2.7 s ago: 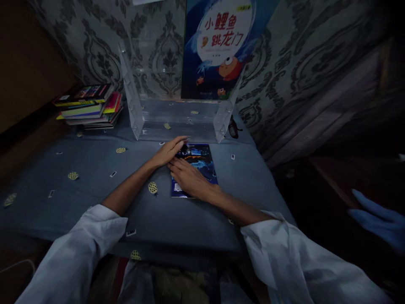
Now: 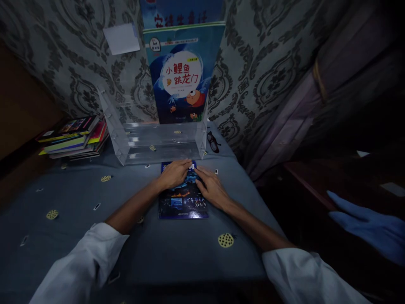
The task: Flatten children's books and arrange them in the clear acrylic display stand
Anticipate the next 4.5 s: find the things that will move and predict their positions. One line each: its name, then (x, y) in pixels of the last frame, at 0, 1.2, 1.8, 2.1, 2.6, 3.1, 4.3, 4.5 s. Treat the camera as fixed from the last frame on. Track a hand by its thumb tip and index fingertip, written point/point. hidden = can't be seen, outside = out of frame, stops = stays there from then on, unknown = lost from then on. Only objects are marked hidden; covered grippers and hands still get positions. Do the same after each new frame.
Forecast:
left hand: (187, 170)/(193, 164) (190, 190)/(200, 182) (191, 220)/(202, 208) (187, 228)/(200, 215) (187, 214)/(198, 202) (182, 216)/(192, 203) (159, 216)/(164, 198) (160, 220)/(164, 201)
right hand: (195, 180)/(190, 168) (202, 197)/(193, 185) (207, 229)/(193, 211) (203, 230)/(193, 214) (201, 213)/(192, 202) stops

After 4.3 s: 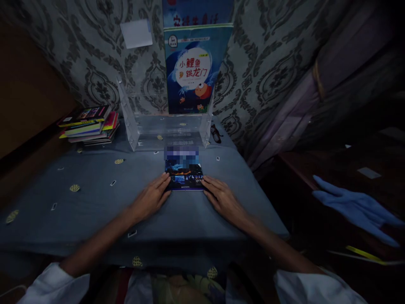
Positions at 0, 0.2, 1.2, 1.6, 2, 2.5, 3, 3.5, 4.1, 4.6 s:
left hand: (169, 191)/(173, 178) (170, 194)/(173, 180) (170, 191)/(173, 180) (170, 191)/(172, 180) (170, 192)/(173, 180) (170, 191)/(174, 180) (171, 192)/(173, 180) (173, 163)/(174, 155) (181, 169)/(186, 162) (190, 191)/(195, 176)
right hand: (205, 191)/(197, 181) (205, 191)/(197, 181) (204, 191)/(197, 181) (204, 191)/(197, 182) (180, 180)/(173, 173) (177, 160)/(174, 152) (190, 158)/(188, 151) stops

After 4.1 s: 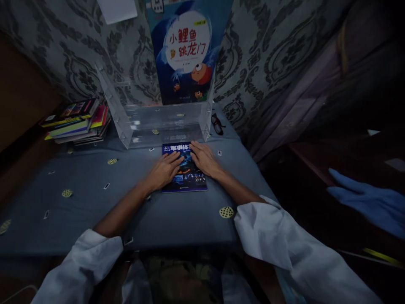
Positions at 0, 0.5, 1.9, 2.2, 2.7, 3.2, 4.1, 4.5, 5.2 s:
dark blue children's book with white title: (182, 166) (183, 166) (181, 172) (182, 173) (184, 173) (180, 175) (168, 171) stops
left hand: (179, 167)/(185, 158) (189, 192)/(194, 175) (180, 182)/(187, 173) (180, 180)/(183, 173) (181, 180)/(184, 168) (176, 176)/(182, 168) (188, 170)/(191, 159) (163, 170)/(165, 159) (151, 175)/(154, 164)
right hand: (191, 153)/(187, 145) (191, 154)/(187, 146) (182, 203)/(177, 199) (166, 166)/(162, 161) (184, 155)/(180, 148) (196, 167)/(195, 158) (192, 185)/(190, 178) (193, 185)/(190, 178) (192, 187)/(188, 182)

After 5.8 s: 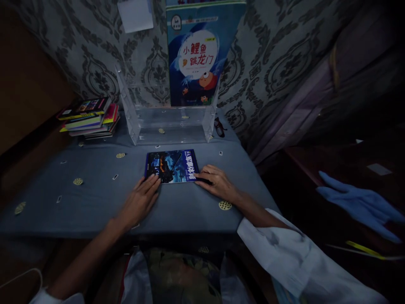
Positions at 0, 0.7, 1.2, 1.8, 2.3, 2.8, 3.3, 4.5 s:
left hand: (157, 194)/(162, 181) (189, 193)/(193, 180) (187, 190)/(193, 178) (181, 181)/(180, 166) (181, 178)/(178, 169) (181, 176)/(177, 171) (180, 178)/(178, 171) (165, 158)/(160, 153)
right hand: (195, 181)/(191, 177) (195, 181)/(191, 176) (194, 181)/(190, 176) (195, 180)/(189, 175) (196, 179)/(190, 173) (198, 176)/(191, 169) (197, 177)/(190, 172) (196, 173)/(198, 155)

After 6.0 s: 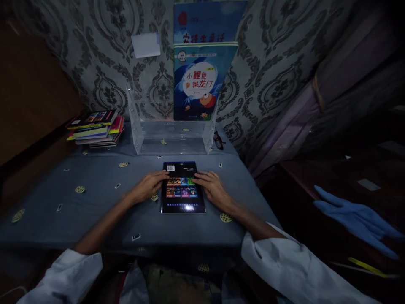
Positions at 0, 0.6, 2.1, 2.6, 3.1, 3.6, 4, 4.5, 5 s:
dark blue children's book with white title: (182, 186) (182, 186) (184, 192) (184, 209) (185, 210) (189, 172) (186, 154) stops
left hand: (161, 181)/(170, 178) (168, 175)/(173, 169) (180, 198)/(187, 187) (177, 232)/(186, 205) (166, 254)/(179, 218) (164, 171)/(170, 163) (169, 168)/(171, 163) stops
right hand: (203, 184)/(190, 181) (187, 173)/(181, 166) (193, 193)/(185, 184) (213, 251)/(197, 211) (211, 238)/(199, 217) (204, 177)/(197, 177) (198, 166)/(196, 166) stops

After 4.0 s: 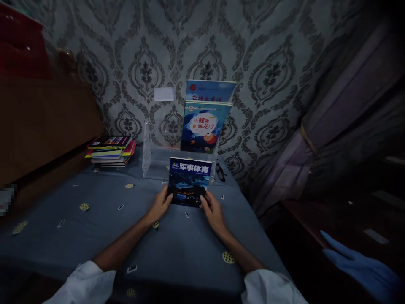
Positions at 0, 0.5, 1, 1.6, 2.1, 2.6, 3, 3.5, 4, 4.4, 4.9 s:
dark blue children's book with white title: (189, 182) (188, 183) (188, 184) (189, 184) (188, 186) (184, 181) (191, 154) (203, 129) (202, 140) (199, 149) (201, 148)
left hand: (172, 194)/(174, 190) (174, 196)/(173, 189) (173, 197)/(173, 187) (173, 197)/(173, 187) (174, 196)/(174, 189) (173, 190)/(174, 184) (178, 163)/(178, 158) (187, 138)/(186, 137) (187, 147)/(186, 149) stops
right hand: (200, 196)/(197, 195) (200, 197)/(199, 198) (200, 198)/(198, 196) (199, 198)/(197, 195) (199, 200)/(196, 195) (200, 195)/(196, 189) (204, 168)/(202, 168) unknown

